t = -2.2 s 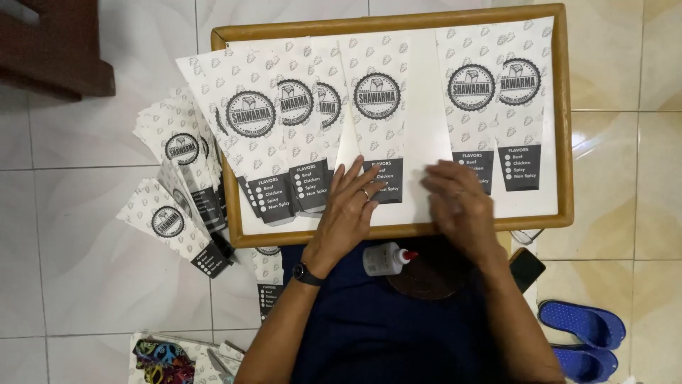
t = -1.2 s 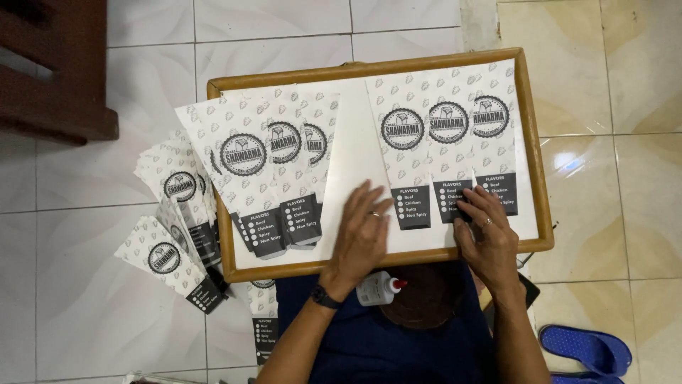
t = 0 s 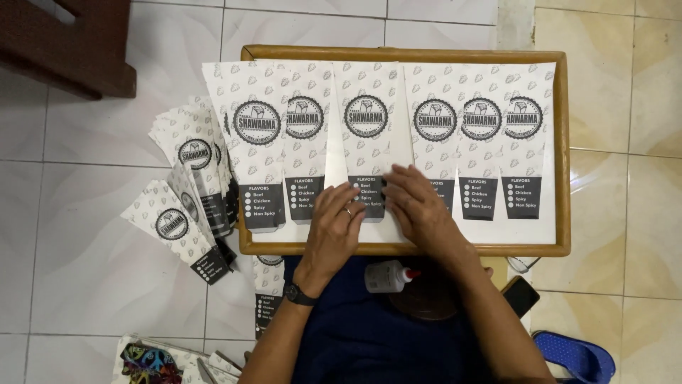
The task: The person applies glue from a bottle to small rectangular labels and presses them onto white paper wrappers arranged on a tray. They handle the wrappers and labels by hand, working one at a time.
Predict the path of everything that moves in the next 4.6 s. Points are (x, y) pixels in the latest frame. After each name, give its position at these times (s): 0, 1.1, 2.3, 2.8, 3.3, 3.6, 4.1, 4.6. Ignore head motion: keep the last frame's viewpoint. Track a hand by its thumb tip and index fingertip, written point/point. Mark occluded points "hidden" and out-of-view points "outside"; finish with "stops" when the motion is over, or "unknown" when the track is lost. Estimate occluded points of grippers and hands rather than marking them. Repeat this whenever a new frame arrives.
shawarma paper wrapper: (365, 138) (367, 141) (366, 141) (365, 142) (366, 141) (387, 142) (393, 141) (393, 141)
shawarma paper wrapper: (304, 138) (304, 138) (304, 138) (304, 138) (304, 138) (304, 138) (304, 138) (335, 138)
left hand: (363, 212)/(363, 205) (367, 228)/(364, 221) (368, 218)/(361, 223) (365, 219)/(363, 217) (356, 220)/(366, 200) (378, 221)/(388, 201) (381, 220)/(394, 198) (343, 204)/(354, 178)
right hand: (384, 202)/(381, 193) (375, 225)/(379, 223) (379, 215)/(381, 219) (377, 216)/(380, 212) (412, 213)/(403, 202) (437, 215)/(436, 197) (438, 215)/(438, 198) (400, 216)/(396, 198)

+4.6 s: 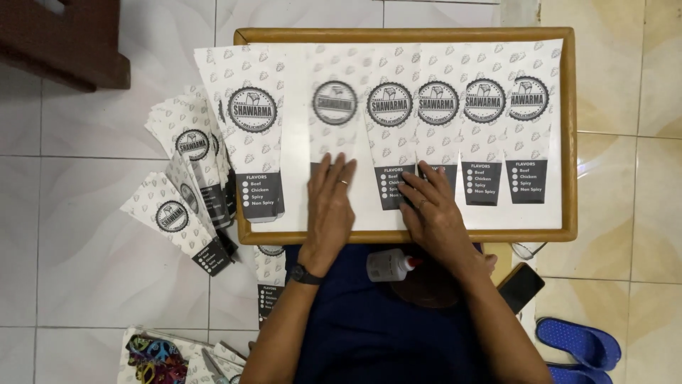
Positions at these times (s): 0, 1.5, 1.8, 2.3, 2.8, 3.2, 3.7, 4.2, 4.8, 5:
shawarma paper wrapper: (334, 125) (352, 122) stops
shawarma paper wrapper: (255, 131) (255, 131) (255, 131) (255, 131) (259, 133) (262, 135) (312, 125) stops
left hand: (342, 192)/(353, 165) (347, 201)/(344, 204) (350, 201)/(344, 204) (339, 203)/(344, 201) (281, 188)/(275, 169) (278, 188)/(281, 166) (326, 185)/(327, 162) (316, 213)/(314, 204) (311, 205)/(311, 205) (311, 202)/(309, 205)
right hand: (401, 203)/(396, 184) (359, 204)/(362, 204) (360, 201)/(365, 203) (367, 202)/(367, 202) (364, 200)/(351, 196) (359, 201)/(348, 197) (364, 203)/(348, 192) (333, 208)/(329, 200) (323, 204)/(325, 204) (321, 203)/(325, 204)

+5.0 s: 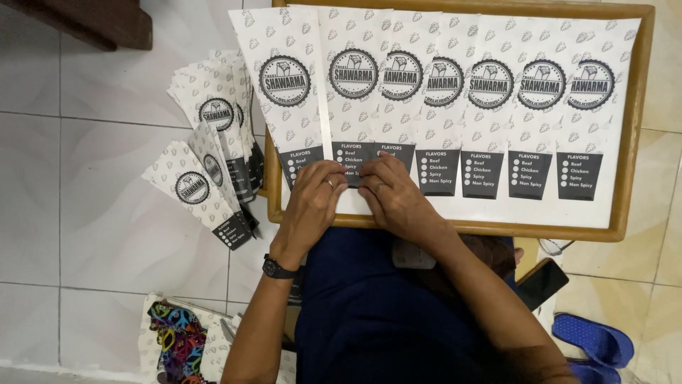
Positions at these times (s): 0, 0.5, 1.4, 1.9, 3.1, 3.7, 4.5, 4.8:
shawarma paper wrapper: (353, 98) (352, 98) (353, 98) (354, 97) (316, 103) hidden hidden hidden
shawarma paper wrapper: (290, 105) (290, 105) (290, 105) (291, 97) (314, 115) (314, 101) stops
shawarma paper wrapper: hidden hidden hidden (256, 90) (267, 134) (168, 168) (227, 181) (265, 233)
left hand: (347, 184)/(343, 187) (352, 184)/(345, 182) (337, 181)/(351, 177) (280, 134)/(268, 125) (259, 156)/(251, 157) (163, 191)/(155, 194) (226, 199)/(216, 203) (263, 248)/(255, 245)
right hand: (357, 186)/(360, 187) (356, 181)/(361, 183) (360, 183)/(363, 180) (358, 182)/(357, 178) (326, 154)/(338, 143) (333, 158)/(331, 148) (334, 169)/(330, 167) (335, 170)/(331, 169)

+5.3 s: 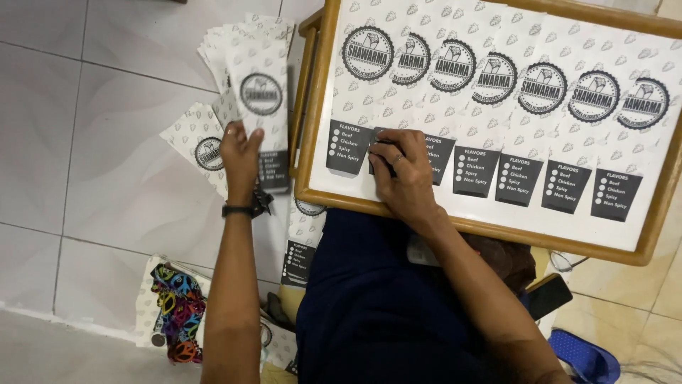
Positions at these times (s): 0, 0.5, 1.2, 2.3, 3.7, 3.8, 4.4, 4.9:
shawarma paper wrapper: (264, 114) (245, 110) stops
left hand: (260, 130)/(250, 122) (248, 125)/(217, 113) (339, 180)/(343, 174) (337, 171)/(340, 170) (333, 168)/(334, 160) (342, 174)/(337, 169) (340, 170)/(333, 174) (339, 168)/(332, 159)
right hand: (373, 151)/(372, 150) (372, 152)/(370, 150) (350, 173)/(353, 172) (342, 182)/(351, 176) (353, 174)/(357, 172) stops

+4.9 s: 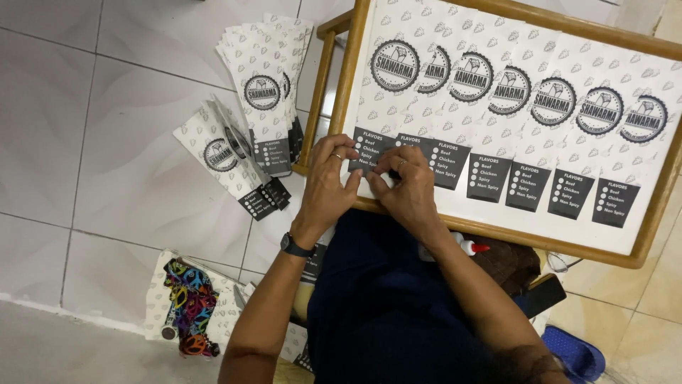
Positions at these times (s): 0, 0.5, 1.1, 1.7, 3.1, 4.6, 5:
shawarma paper wrapper: (388, 90) (390, 90) (394, 91) (394, 94) (524, 108) stops
white glue bottle with red tip: (448, 247) (448, 247) (448, 247) (448, 247) (639, 291) outside outside
left hand: (361, 171)/(356, 162) (358, 167)/(356, 162) (354, 169)/(362, 156) (354, 173)/(370, 160) (621, 213)/(625, 209) (601, 237)/(618, 208) (602, 236)/(618, 208)
right hand: (370, 174)/(377, 175) (373, 174)/(379, 174) (374, 175)/(377, 174) (432, 175)/(436, 165) (590, 300)/(615, 279) outside outside

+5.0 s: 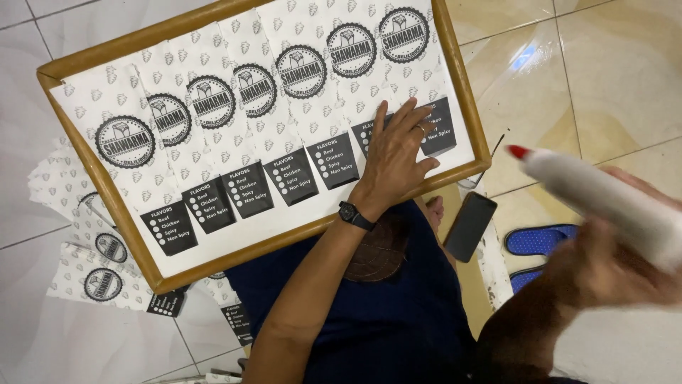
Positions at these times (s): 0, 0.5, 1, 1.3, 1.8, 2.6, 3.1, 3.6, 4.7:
white glue bottle with red tip: (602, 203) (512, 168) (489, 152) (508, 147) (594, 182) (487, 154) (486, 155) (485, 157) (499, 153)
right hand: (599, 195)/(616, 185) (510, 170)/(546, 167) (487, 153)/(519, 150) (507, 144)/(537, 147) (619, 191)/(644, 228) (483, 156)/(516, 149) (484, 159)/(516, 152) (482, 160)/(513, 155) (502, 156)/(528, 156)

